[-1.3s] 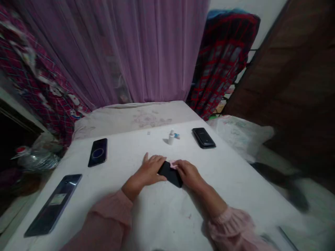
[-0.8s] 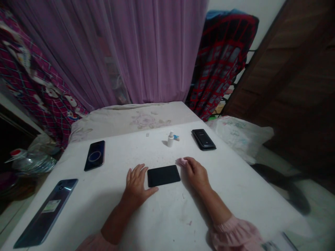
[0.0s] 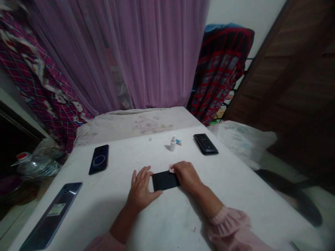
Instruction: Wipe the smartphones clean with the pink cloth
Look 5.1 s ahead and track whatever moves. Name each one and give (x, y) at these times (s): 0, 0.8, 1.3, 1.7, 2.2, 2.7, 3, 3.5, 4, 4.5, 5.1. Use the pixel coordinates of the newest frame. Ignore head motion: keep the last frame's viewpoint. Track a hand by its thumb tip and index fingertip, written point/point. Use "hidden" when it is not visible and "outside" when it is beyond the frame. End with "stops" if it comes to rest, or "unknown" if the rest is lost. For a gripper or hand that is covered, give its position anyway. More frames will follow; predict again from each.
small pink cloth: (172, 169) (181, 174) (174, 163) (156, 172) (158, 170) (161, 168) (159, 170) (189, 165) (187, 176) (179, 168) (160, 174)
left hand: (156, 188)/(154, 176) (158, 187)/(155, 173) (154, 188)/(153, 174) (157, 187)/(156, 172) (159, 187)/(158, 172) (159, 188)/(158, 171) (159, 187)/(158, 170) (162, 188)/(159, 177) (162, 186)/(159, 173) stops
right hand: (171, 171)/(167, 171) (185, 177)/(180, 177) (180, 165)/(176, 165) (157, 172)/(157, 173) (158, 172)/(157, 173) (164, 167)/(161, 167) (160, 173)/(158, 171) (193, 165)/(190, 164) (191, 177)/(187, 177) (182, 172)/(176, 168) (163, 179)/(157, 172)

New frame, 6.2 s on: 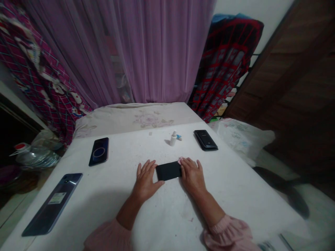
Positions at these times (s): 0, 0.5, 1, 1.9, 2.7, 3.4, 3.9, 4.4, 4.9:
small pink cloth: (181, 161) (178, 161) (179, 163) (176, 164) (178, 161) (171, 165) (158, 165) (182, 159) (182, 159)
left hand: (160, 180)/(158, 166) (160, 180)/(158, 166) (160, 180)/(159, 166) (163, 191)/(158, 182) (165, 175)/(169, 157) (158, 178)/(156, 164) (159, 178)/(156, 164) (158, 179)/(156, 164) (155, 173)/(156, 165)
right hand: (182, 166)/(178, 159) (180, 168)/(176, 160) (181, 171)/(176, 162) (177, 165)/(173, 162) (182, 163)/(177, 160) (175, 167)/(170, 165) (162, 166)/(157, 165) (186, 162)/(182, 160) (186, 165)/(181, 160)

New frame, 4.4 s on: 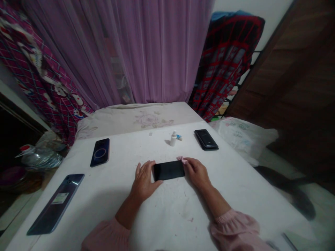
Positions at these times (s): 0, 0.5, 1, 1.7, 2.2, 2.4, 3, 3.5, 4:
black-screened smartphone with light edges: (170, 170) (168, 169) (167, 168) (167, 167) (164, 165) (164, 165) (169, 172) stops
small pink cloth: (182, 160) (181, 160) (156, 165) (179, 160) (183, 165) (191, 163) (179, 167) (174, 164) (160, 170)
left hand: (158, 179)/(156, 164) (155, 173)/(156, 166) (153, 173)/(157, 173) (155, 171)/(155, 173) (152, 170)/(152, 169) (153, 171)/(150, 161) (157, 182)/(155, 167) (161, 183)/(157, 169) (160, 182)/(157, 169)
right hand: (186, 162)/(182, 160) (186, 165)/(181, 160) (160, 169)/(156, 164) (182, 163)/(177, 159) (186, 165)/(185, 168) (195, 160)/(192, 160) (183, 165)/(179, 159) (174, 163)/(173, 163) (161, 171)/(160, 170)

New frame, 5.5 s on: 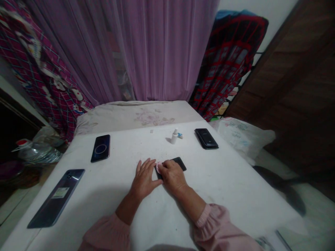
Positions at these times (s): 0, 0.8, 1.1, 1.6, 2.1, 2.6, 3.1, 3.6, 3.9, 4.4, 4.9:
black-screened smartphone with light edges: (171, 169) (171, 168) (171, 169) (164, 171) (159, 175) (160, 171) (161, 169) (161, 169) (161, 168) (164, 168) (166, 168)
small pink cloth: (159, 167) (177, 161) (165, 169) (173, 170) (172, 163) (172, 163) (168, 157) (154, 163) (157, 164) (155, 168) (177, 159)
left hand: (160, 179)/(158, 165) (162, 180)/(158, 164) (161, 180)/(158, 164) (151, 165)/(153, 158) (163, 189)/(153, 168) (155, 181)/(152, 168) (152, 179)/(147, 164) (151, 176)/(149, 162) (150, 173)/(152, 164) (152, 173)/(153, 174) (153, 171)/(153, 172)
right hand: (159, 168)/(159, 167) (178, 160)/(177, 161) (166, 169)/(165, 170) (174, 172)/(170, 170) (175, 163)/(172, 161) (174, 161)/(172, 161) (169, 156)/(167, 155) (155, 161)/(153, 160) (160, 164)/(157, 162) (157, 168)/(154, 166) (180, 160)/(176, 156)

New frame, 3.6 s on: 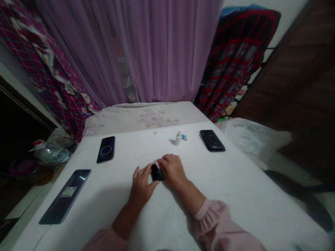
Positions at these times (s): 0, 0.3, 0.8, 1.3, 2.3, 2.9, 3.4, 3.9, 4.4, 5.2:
black-screened smartphone with light edges: (164, 171) (165, 171) (167, 170) (169, 170) (169, 166) (166, 168) (164, 174) (167, 173) (169, 175) (171, 174)
small pink cloth: (158, 165) (160, 166) (158, 170) (181, 161) (185, 159) (164, 156) (174, 169) (172, 165) (161, 174) (183, 167)
left hand: (154, 178)/(153, 164) (154, 175)/(155, 166) (155, 175)/(157, 176) (156, 173)/(157, 174) (156, 174)/(157, 163) (157, 165)/(159, 162) (150, 172)/(151, 168) (153, 173)/(156, 170) (158, 177)/(159, 176) (159, 177)/(160, 175)
right hand: (159, 163)/(157, 161) (163, 167)/(160, 164) (160, 171)/(157, 168) (184, 163)/(180, 158) (184, 160)/(180, 158) (166, 158)/(161, 154) (174, 170)/(169, 167) (176, 165)/(172, 163) (163, 175)/(161, 170) (185, 169)/(183, 163)

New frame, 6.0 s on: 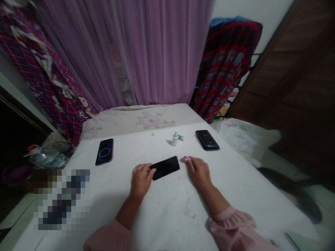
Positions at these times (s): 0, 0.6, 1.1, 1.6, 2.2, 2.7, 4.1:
small pink cloth: (185, 160) (176, 157) (175, 161) (172, 162) (163, 165) (175, 159) (161, 172)
left hand: (153, 168)/(154, 165) (158, 180)/(155, 165) (156, 181)/(155, 166) (161, 182)/(158, 168) (160, 181)/(158, 167) stops
right hand: (186, 159)/(183, 157) (180, 158)/(177, 155) (177, 163)/(173, 160) (173, 164)/(170, 163) (166, 168)/(163, 166) (176, 160)/(173, 159) (166, 174)/(161, 174)

